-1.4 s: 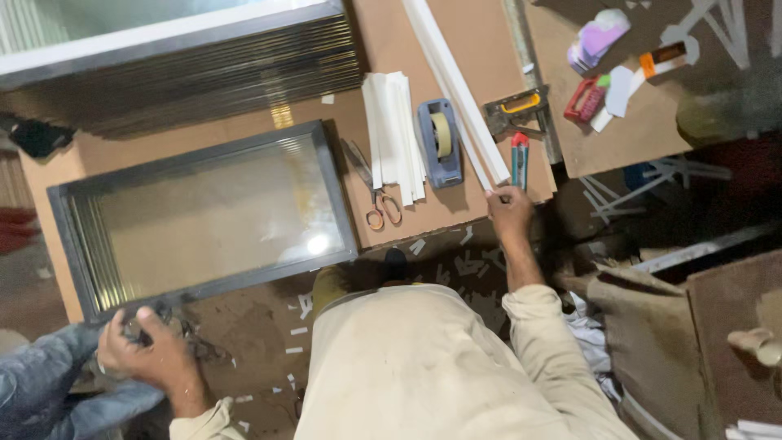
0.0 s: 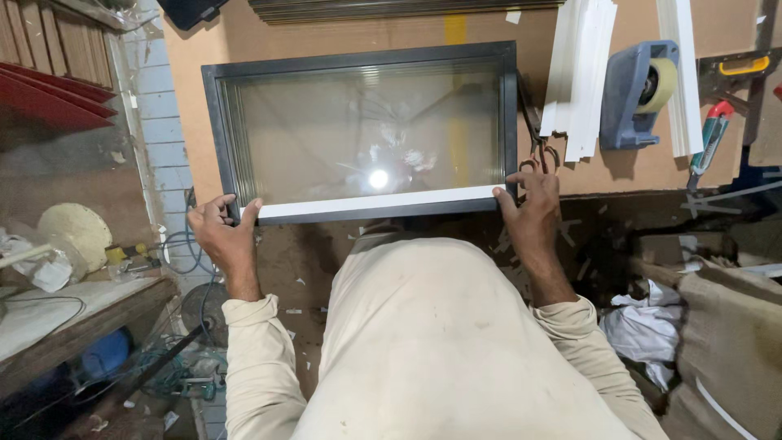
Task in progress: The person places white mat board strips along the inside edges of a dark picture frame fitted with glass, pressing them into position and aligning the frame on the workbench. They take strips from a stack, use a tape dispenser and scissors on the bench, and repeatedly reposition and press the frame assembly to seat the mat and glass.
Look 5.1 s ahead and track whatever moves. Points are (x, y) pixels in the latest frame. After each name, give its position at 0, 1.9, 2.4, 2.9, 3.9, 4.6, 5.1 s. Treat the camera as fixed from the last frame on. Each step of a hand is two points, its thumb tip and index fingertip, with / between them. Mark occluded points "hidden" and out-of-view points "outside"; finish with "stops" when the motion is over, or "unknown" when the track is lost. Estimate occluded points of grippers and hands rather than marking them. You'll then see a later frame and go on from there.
long white mat strip: hidden (756, 33) (742, 13) outside (355, 71) stops
right hand: (497, 191)/(513, 179) (704, 146)/(716, 149) (722, 128)/(727, 137) (778, 131)/outside (497, 53)/(512, 50) (506, 50)/(523, 45) (528, 46)/(539, 50)

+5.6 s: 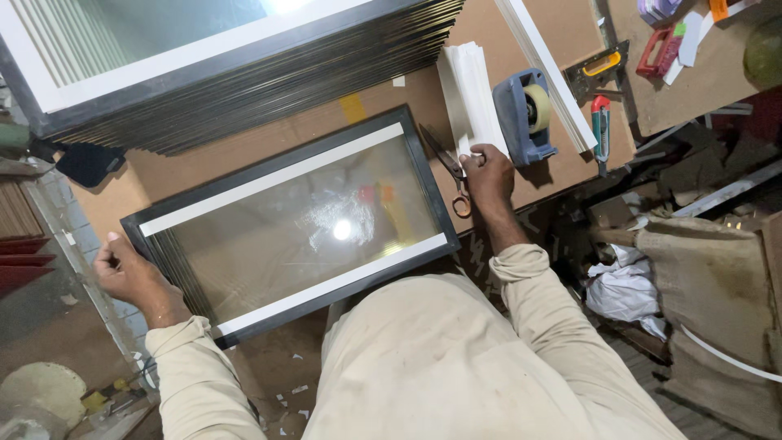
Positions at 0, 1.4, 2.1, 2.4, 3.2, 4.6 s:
short white mat strip: (462, 104) (420, 185) (424, 185) (424, 184) (424, 180) (424, 174)
left hand: (106, 232)/(111, 236) (417, 207)/(410, 187) (428, 216)/(423, 184) (430, 216)/(425, 185) (429, 230)/(425, 187) (425, 250)/(419, 190)
right hand: (461, 156)/(472, 149) (431, 212)/(437, 192) (542, 143)/(554, 136) (549, 138)/(547, 145) (553, 153)/(555, 157) (427, 247)/(433, 218)

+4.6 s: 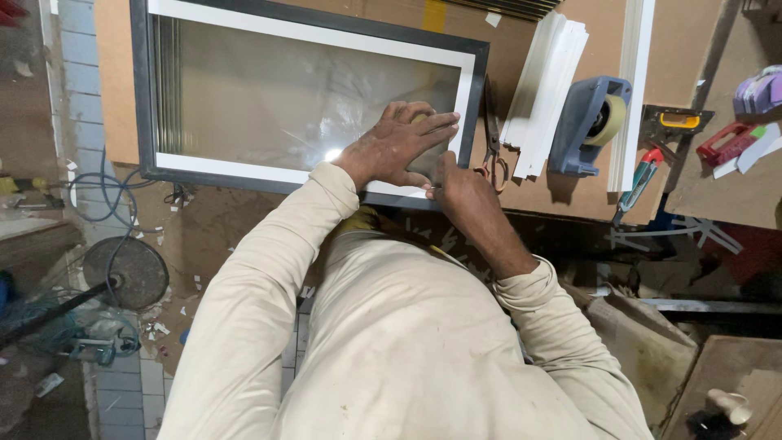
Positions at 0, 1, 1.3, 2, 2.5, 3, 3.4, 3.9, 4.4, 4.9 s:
short white mat strip: hidden hidden hidden hidden hidden hidden hidden hidden (572, 101) (598, 113)
left hand: (423, 193)/(452, 128) (448, 193)/(468, 130) (456, 163)/(472, 131) (459, 134)/(463, 119) (456, 123)/(463, 66) (456, 119)/(460, 66) (458, 117)/(451, 46) (461, 132)/(472, 47) (461, 140)/(473, 57) (502, 135)/(497, 70)
right hand: (426, 192)/(447, 167) (607, 147)/(593, 154) (605, 168)/(594, 172) (562, 180)/(561, 187) (489, 48)/(499, 39) (456, 43)/(475, 44) (481, 44)/(476, 26) (499, 98)/(505, 57) (531, 168)/(542, 178) (540, 193)/(535, 192)

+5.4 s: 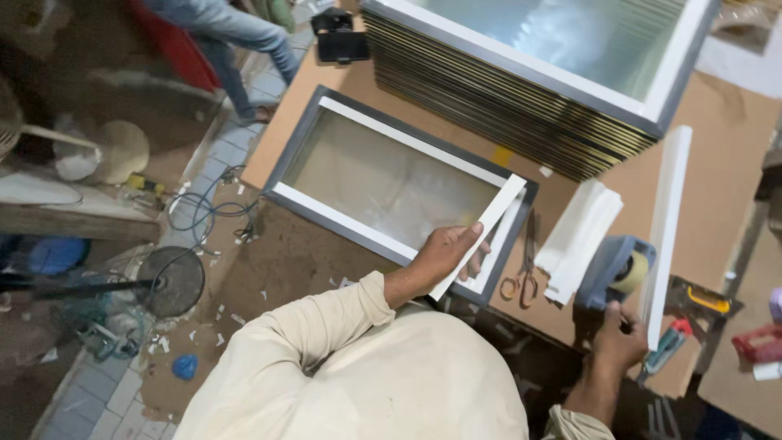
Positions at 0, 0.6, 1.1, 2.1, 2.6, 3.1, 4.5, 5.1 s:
short white mat strip: (478, 236) (363, 225) (341, 179) (297, 141) (294, 141) (293, 142) (294, 142) (304, 138)
left hand: (479, 229)/(486, 252) (358, 219)/(375, 221) (333, 175)/(330, 163) (276, 158)/(289, 132) (272, 160)/(284, 129) (264, 170)/(283, 132) (259, 178)/(286, 134) (278, 183)/(280, 134)
right hand: (617, 294)/(625, 300) (615, 305)/(602, 311) (605, 307)/(607, 315) (363, 308)/(365, 317) (336, 301)/(338, 307) (282, 222)/(287, 220) (275, 187)/(296, 187) (540, 280)/(553, 293)

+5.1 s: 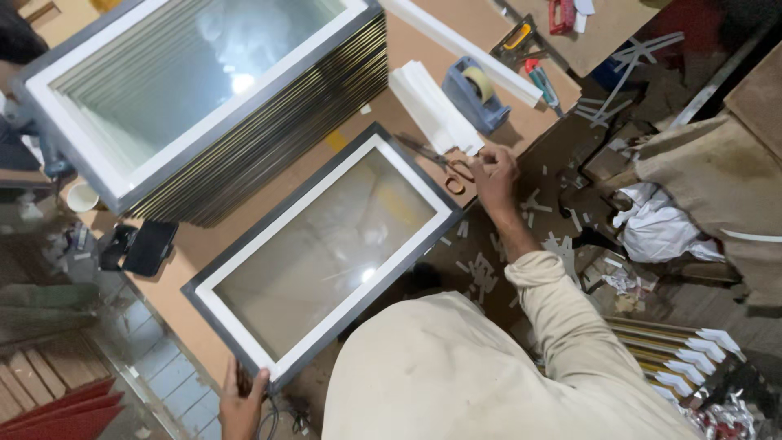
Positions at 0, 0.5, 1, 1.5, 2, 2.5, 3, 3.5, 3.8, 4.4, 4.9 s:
long white mat strip: (362, 296) (362, 296) (362, 296) (362, 296) (362, 296) (362, 296) (362, 296) (362, 296) (362, 296) (365, 287) (368, 280)
short white mat strip: (413, 175) (413, 175) (413, 175) (413, 175) (413, 175) (413, 175) (413, 175) (413, 175) (413, 175) (413, 168) (418, 155)
left hand: (274, 364)/(220, 344) (279, 352)/(265, 359) (234, 405)/(245, 388) (240, 325)/(224, 327) (257, 278)/(219, 287) (261, 281)/(210, 288) (261, 283)/(219, 289) (268, 287)/(216, 290) (264, 285)/(200, 289) (254, 337)/(224, 341) (260, 382)/(237, 371)
right hand: (466, 150)/(480, 144) (492, 85)/(494, 98) (507, 98)/(508, 105) (501, 110)/(507, 113) (366, 175)/(366, 177) (191, 282)/(175, 268) (193, 286)/(168, 274) (205, 286)/(179, 295) (257, 246)/(226, 257) (443, 190)/(441, 172) (461, 180)/(451, 167)

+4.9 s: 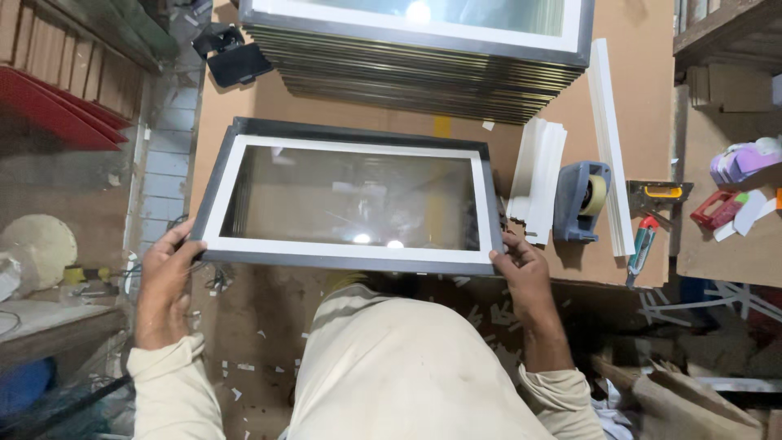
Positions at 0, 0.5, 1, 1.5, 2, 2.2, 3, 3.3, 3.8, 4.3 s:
dark picture frame with glass: (354, 199) (397, 39) outside outside stops
long white mat strip: (351, 251) (385, 115) (413, 8) (427, 26) stops
long white mat strip: (358, 147) outside outside outside outside outside hidden hidden hidden hidden
short white mat strip: (481, 203) (577, 62) outside outside outside outside outside outside hidden hidden
short white mat strip: (224, 193) (214, 14) outside outside outside outside outside hidden hidden hidden
long white mat strip: hidden hidden hidden hidden (640, 153) (642, 153) (536, 232) (445, 249) (373, 234) (354, 242)
left hand: (205, 240)/(199, 215) (196, 89)/(185, 49) (265, 22)/outside (280, 46)/(252, 23) (380, 243)/(362, 220) (393, 226)/(377, 203) (513, 265)/(518, 234) (430, 251)/(430, 244) (277, 237)/(276, 229) (256, 255)/(248, 234)
right hand: (492, 255)/(496, 237) (576, 136)/(590, 110) (561, 58)/(581, 34) (581, 93)/(597, 86) (646, 265)/(662, 259) (644, 249)/(662, 249) (609, 251)/(618, 251) (557, 258)/(564, 253) (479, 241)/(484, 237) (456, 265)/(460, 253)

